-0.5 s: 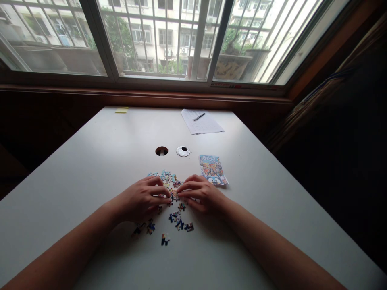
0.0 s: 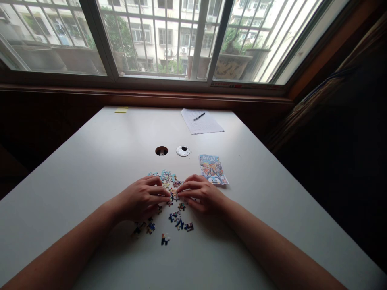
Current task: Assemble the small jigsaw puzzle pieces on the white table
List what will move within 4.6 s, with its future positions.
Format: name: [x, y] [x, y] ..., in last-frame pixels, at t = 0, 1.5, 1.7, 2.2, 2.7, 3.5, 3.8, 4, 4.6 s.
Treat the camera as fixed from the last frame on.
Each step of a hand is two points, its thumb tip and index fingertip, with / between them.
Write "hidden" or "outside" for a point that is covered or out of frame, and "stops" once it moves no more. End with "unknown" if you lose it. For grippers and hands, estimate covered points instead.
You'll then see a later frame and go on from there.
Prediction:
left hand: [158, 203]/[172, 203] [147, 176]/[153, 179] [146, 174]/[152, 178] [144, 173]/[151, 179] [143, 173]/[150, 179] [141, 173]/[148, 178] stops

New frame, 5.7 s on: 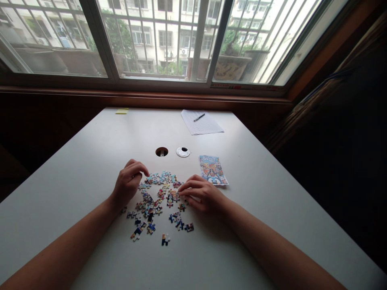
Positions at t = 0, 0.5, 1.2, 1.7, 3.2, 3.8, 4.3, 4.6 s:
left hand: [140, 174]/[148, 178] [140, 174]/[148, 178] [139, 174]/[147, 178] [139, 174]/[147, 177] [139, 174]/[147, 177] [139, 174]/[147, 177] [146, 182]/[159, 183] [152, 194]/[172, 194]

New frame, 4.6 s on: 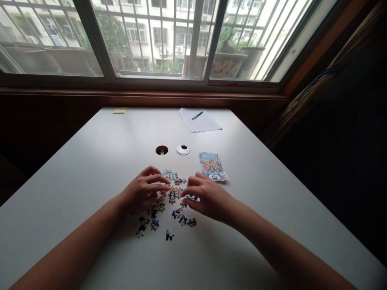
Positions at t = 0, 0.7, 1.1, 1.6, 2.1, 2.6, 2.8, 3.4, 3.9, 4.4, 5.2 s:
blue and white jigsaw piece: [176, 213] [176, 213] [177, 211] [179, 209] [181, 206] stops
left hand: [155, 191]/[174, 191] [161, 197]/[174, 198] [161, 199]/[174, 201] [164, 204]/[176, 204] [163, 205]/[175, 205] [165, 205]/[176, 205] [164, 205]/[176, 206] [164, 206]/[177, 206] [163, 207]/[182, 208] stops
right hand: [185, 200]/[182, 199] [180, 215]/[177, 211] [183, 213]/[181, 209] [184, 212]/[182, 208] [185, 208]/[183, 204] [186, 209]/[185, 205] [185, 209]/[183, 205] [182, 209]/[180, 205] [185, 206]/[181, 209] [184, 211]/[183, 213] [185, 211]/[186, 211]

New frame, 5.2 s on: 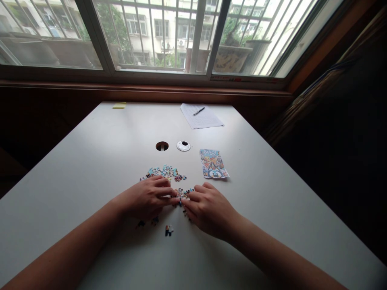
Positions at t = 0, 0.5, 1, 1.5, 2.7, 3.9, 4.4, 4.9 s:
right hand: [186, 208]/[187, 208] [185, 202]/[185, 201] [185, 200]/[185, 200] [186, 202]/[186, 202] [183, 202]/[185, 204] [184, 205]/[185, 205] [185, 206]/[183, 204] [184, 203]/[181, 201]

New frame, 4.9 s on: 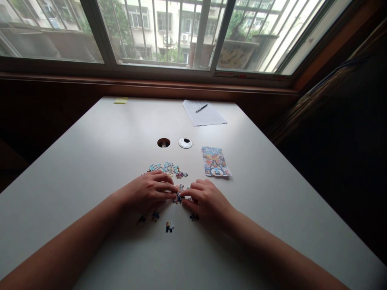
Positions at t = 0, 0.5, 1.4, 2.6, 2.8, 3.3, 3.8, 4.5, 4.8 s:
right hand: [185, 200]/[182, 198] [186, 201]/[185, 201] [184, 199]/[184, 198] [186, 200]/[183, 197] [184, 201]/[184, 198] [182, 204]/[189, 201] [185, 205]/[185, 200] [182, 202]/[185, 197] [181, 205]/[185, 200]

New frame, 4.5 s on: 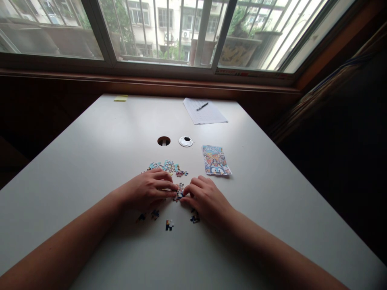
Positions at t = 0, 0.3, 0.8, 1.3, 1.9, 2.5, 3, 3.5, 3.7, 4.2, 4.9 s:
blue and white jigsaw piece: [180, 197] [179, 197] [178, 211] stops
dark blue and red jigsaw piece: [195, 218] [195, 218] [195, 218] [195, 218] [195, 218] [194, 220] [187, 216] [187, 215] [187, 215] [187, 216] [196, 210]
white and navy jigsaw piece: hidden hidden hidden hidden [194, 209] [194, 209] [187, 206] stops
left hand: [167, 198]/[179, 198] [166, 198]/[179, 198] [165, 193]/[176, 196] [158, 173]/[168, 177] [145, 161]/[153, 167] [147, 161]/[154, 168] [148, 162]/[155, 170] [149, 162]/[156, 169] [150, 162]/[157, 170] [157, 168]/[162, 174] [160, 175]/[166, 179]
right hand: [182, 200]/[185, 196] [182, 204]/[185, 199] [184, 201]/[188, 203] [181, 226]/[177, 225] [202, 178]/[201, 182] [200, 222]/[194, 199] [191, 221]/[187, 196] [208, 189]/[200, 185] [206, 195]/[200, 194] [197, 223]/[190, 218] [206, 215]/[200, 212]

